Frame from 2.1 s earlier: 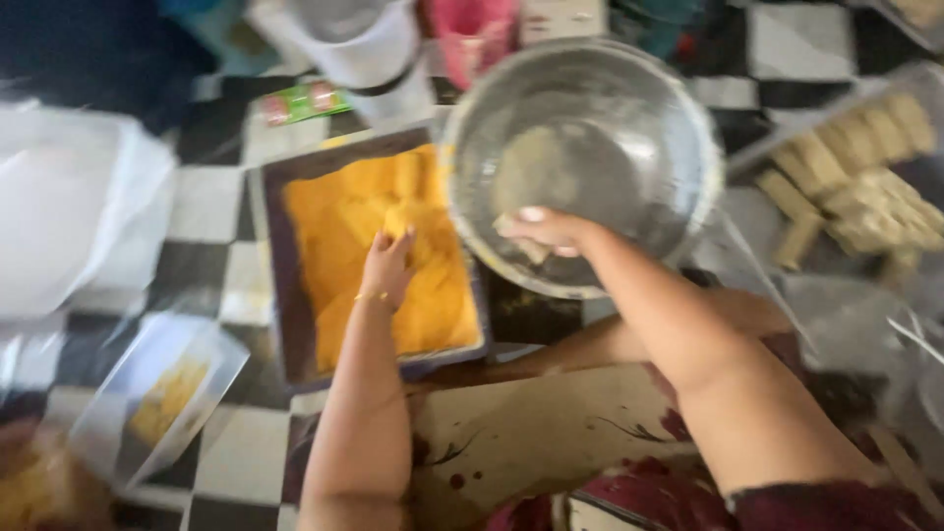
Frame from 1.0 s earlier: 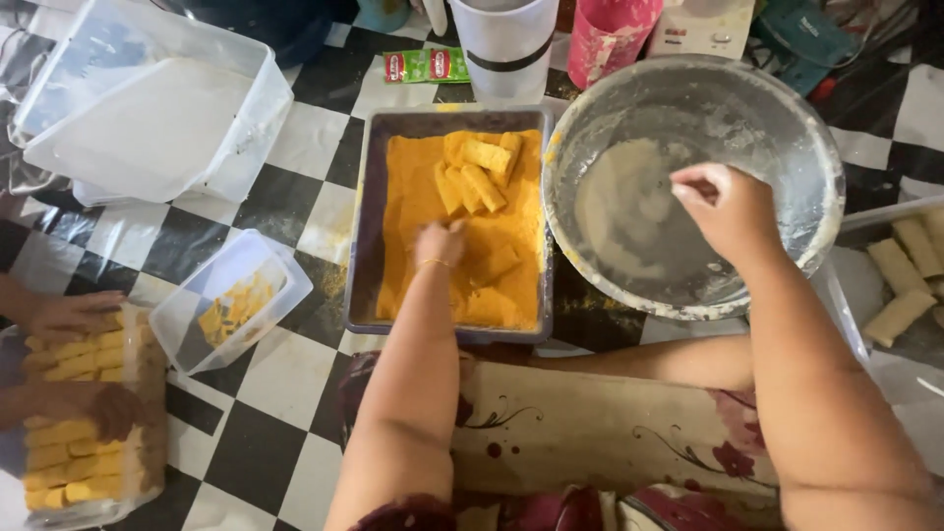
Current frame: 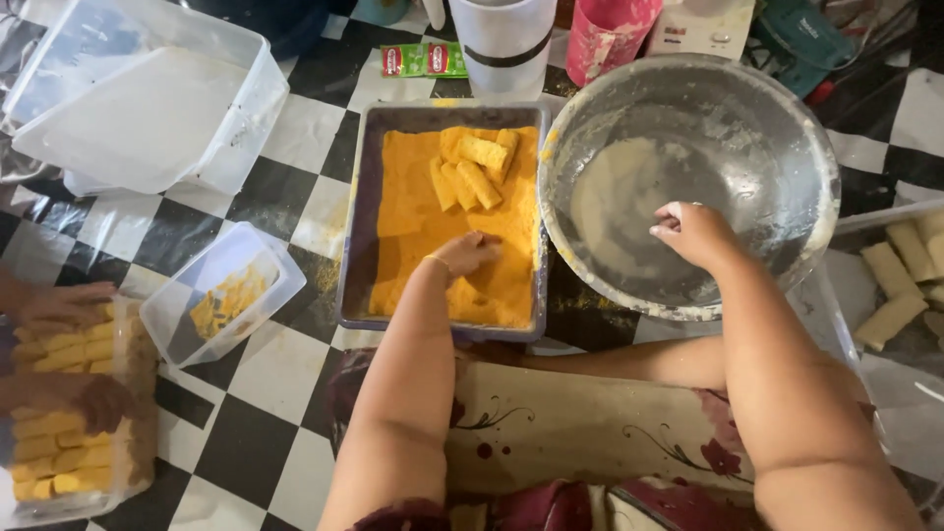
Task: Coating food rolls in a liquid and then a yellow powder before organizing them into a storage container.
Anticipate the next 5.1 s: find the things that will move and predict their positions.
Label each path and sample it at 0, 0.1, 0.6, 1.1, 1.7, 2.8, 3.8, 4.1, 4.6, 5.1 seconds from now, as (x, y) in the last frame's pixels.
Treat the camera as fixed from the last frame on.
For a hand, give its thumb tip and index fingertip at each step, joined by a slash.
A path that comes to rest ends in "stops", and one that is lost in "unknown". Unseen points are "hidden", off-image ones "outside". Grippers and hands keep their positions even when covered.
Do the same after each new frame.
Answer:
food roll: (487, 251) (486, 284) (477, 233) (484, 247) (424, 195) (245, 208) (184, 313) (184, 313) (184, 313) hidden
food roll: (441, 184) (441, 184) (441, 184) (441, 184) (441, 184) (245, 229) (198, 326) (198, 326) (198, 326) hidden
pair of breaded rolls: (472, 186) (472, 186) (472, 186) (472, 186) (472, 186) (472, 186) (454, 195) (463, 184) (353, 191) (178, 339)
left hand: (497, 257)/(498, 255) (508, 294)/(501, 277) (463, 222)/(454, 234) (489, 236)/(475, 214) (423, 167)/(427, 189) (231, 211)/(224, 222) (449, 185)/(434, 188) (486, 200)/(455, 180) (359, 177)/(345, 173) (181, 263)/(162, 297)
right hand: (659, 233)/(658, 221) (657, 235)/(657, 222) (655, 236)/(658, 218) (656, 238)/(657, 220) (664, 257)/(667, 237) (661, 243)/(665, 222) (661, 240)/(667, 223) (653, 241)/(655, 224) stops

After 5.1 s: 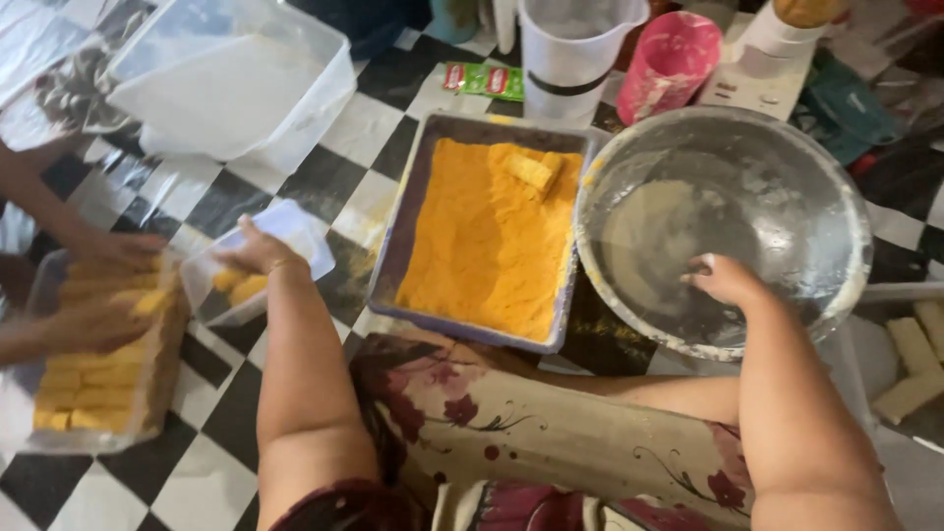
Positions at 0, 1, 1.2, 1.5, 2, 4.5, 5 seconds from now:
pair of breaded rolls: (240, 280) (266, 254) stops
handful of breaded rolls: (534, 171) (534, 171) (534, 171) (549, 165) (569, 171) (282, 255) (282, 255)
left hand: (252, 216)/(228, 244) (482, 190)/(477, 186) (517, 209)/(510, 198) (540, 180)/(528, 155) (566, 193)/(566, 163) (507, 207)/(498, 181) (521, 230)/(518, 206)

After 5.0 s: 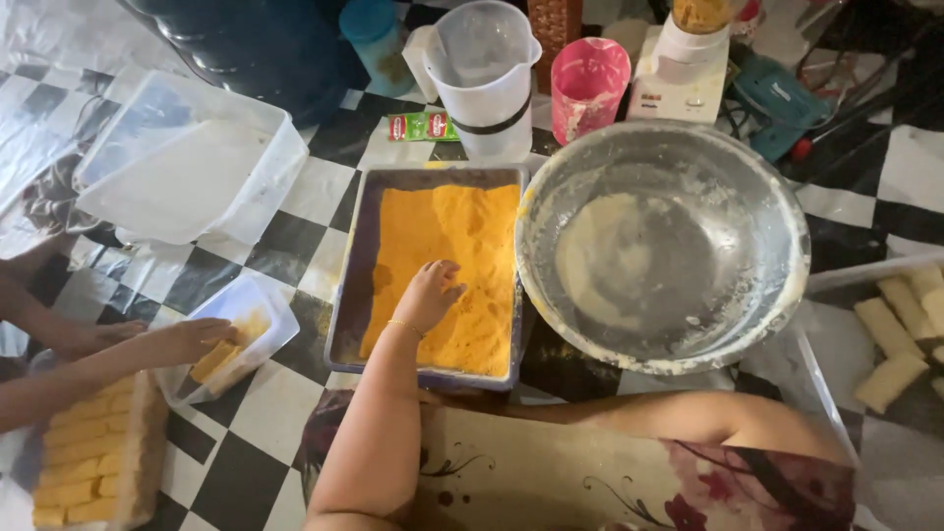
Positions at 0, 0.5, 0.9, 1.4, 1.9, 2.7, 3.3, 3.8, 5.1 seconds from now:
handful of pale rolls: hidden outside (683, 277) (686, 253) stops
handful of pale rolls: hidden outside outside outside outside (763, 205) (642, 207) stops
food roll: hidden hidden hidden hidden hidden hidden (642, 237) (597, 281) (491, 318)
left hand: (461, 295)/(455, 272) (470, 293)/(466, 273) (459, 303)/(455, 289) (455, 303)/(451, 288) (462, 303)/(456, 286) (464, 296)/(452, 282) (470, 294)/(458, 279) (474, 298)/(461, 283) (480, 272)/(473, 299)

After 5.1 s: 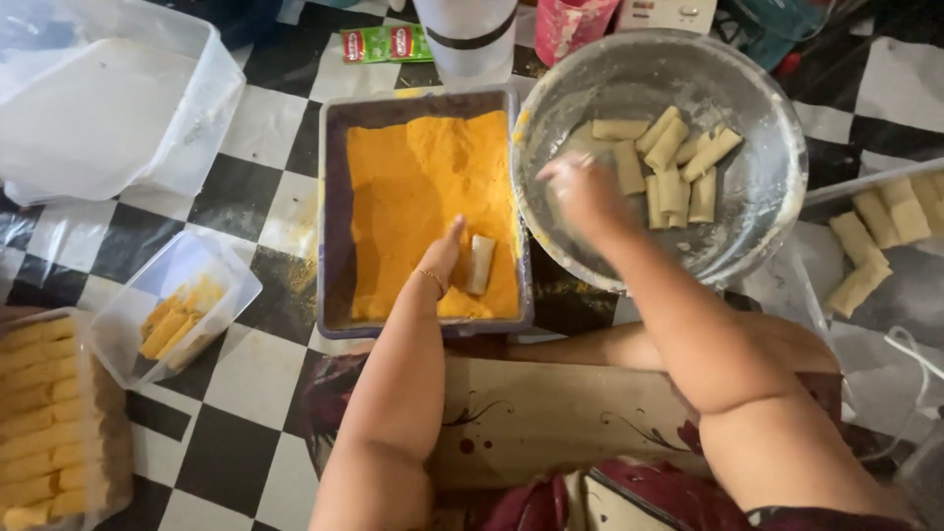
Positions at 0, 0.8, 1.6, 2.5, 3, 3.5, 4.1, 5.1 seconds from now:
food roll: (479, 264) (492, 251) (449, 170) stops
food roll: (628, 167) (575, 204) (476, 272) (486, 199) (481, 165) stops
food roll: hidden hidden hidden (579, 222) (611, 175) (514, 223) (474, 278) hidden
food roll: hidden hidden hidden (656, 202) (656, 202) (656, 202) (643, 203) (513, 238)
left hand: (467, 216)/(458, 245) (495, 272)/(479, 255) (494, 264)/(467, 247) (489, 227)/(472, 220) (501, 279)/(484, 239) (485, 283)/(467, 270) (494, 237)/(464, 233) (474, 240)/(462, 248)
right hand: (563, 178)/(542, 181) (582, 213)/(588, 194) (583, 175)/(579, 160) (590, 216)/(591, 209) (587, 177)/(592, 168) (529, 248)/(510, 213) (644, 210)/(651, 197) (532, 242)/(507, 210)

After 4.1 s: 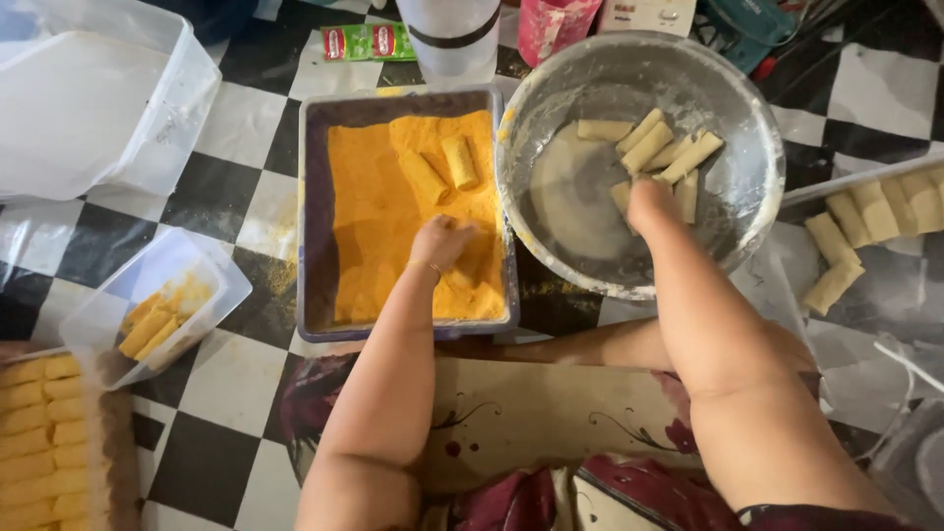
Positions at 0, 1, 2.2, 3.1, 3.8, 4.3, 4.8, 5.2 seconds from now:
food roll: (625, 201) (496, 236) (440, 164) (461, 128) stops
food roll: (664, 200) (664, 200) (561, 238) (476, 246) (464, 271) (376, 202) stops
food roll: (686, 196) (686, 196) (686, 196) (686, 196) (583, 217) (583, 186) (469, 261) (450, 265)
food roll: (690, 156) (690, 156) (690, 156) (690, 156) (690, 156) (690, 156) (690, 156) (678, 194)
left hand: (479, 235)/(448, 231) (458, 238)/(446, 246) (458, 203)/(441, 197) (496, 264)/(477, 253) (460, 262)/(458, 251) (492, 251)/(474, 233) (461, 227)/(449, 243) (461, 225)/(444, 238)
right hand: (627, 207)/(634, 195) (516, 240)/(491, 208) (560, 223)/(556, 219) (612, 166)/(615, 164) (579, 218)/(579, 218) (560, 193)/(572, 177) (512, 211)/(502, 194) (670, 200)/(672, 182)

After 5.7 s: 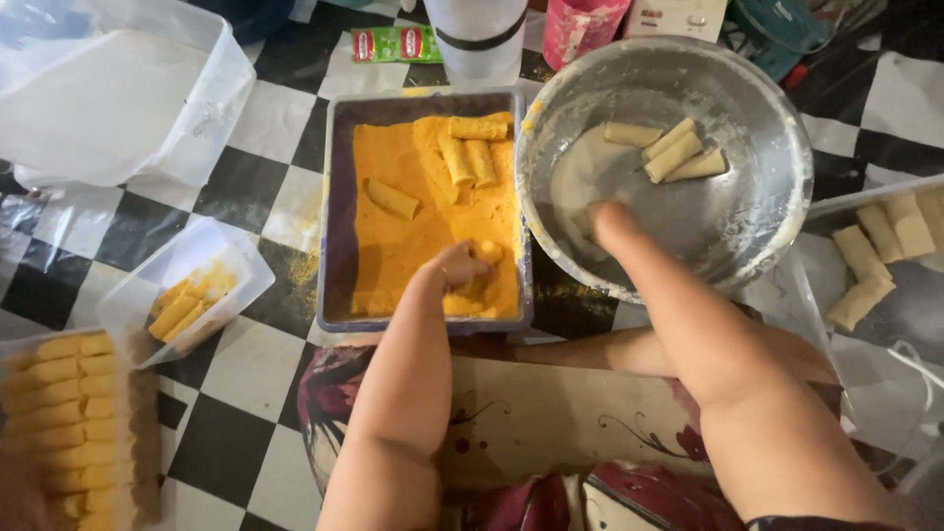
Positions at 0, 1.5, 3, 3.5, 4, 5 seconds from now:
food roll: (484, 255) (423, 182) stops
food roll: (587, 223) (498, 257) hidden hidden hidden hidden
food roll: (673, 156) (676, 173) (491, 245) (457, 235) (461, 220) (471, 152)
food roll: (699, 167) (699, 167) (699, 167) (647, 185) (574, 213) (489, 246)
left hand: (494, 269)/(481, 249) (471, 226)/(454, 230) (462, 277)/(466, 256) (467, 225)/(439, 229) (474, 223)/(469, 224) (465, 214)/(478, 232)
right hand: (596, 227)/(598, 221) (678, 166)/(682, 165) (505, 235)/(494, 219) (645, 189)/(652, 176) (567, 219)/(577, 210) (505, 226)/(496, 220)

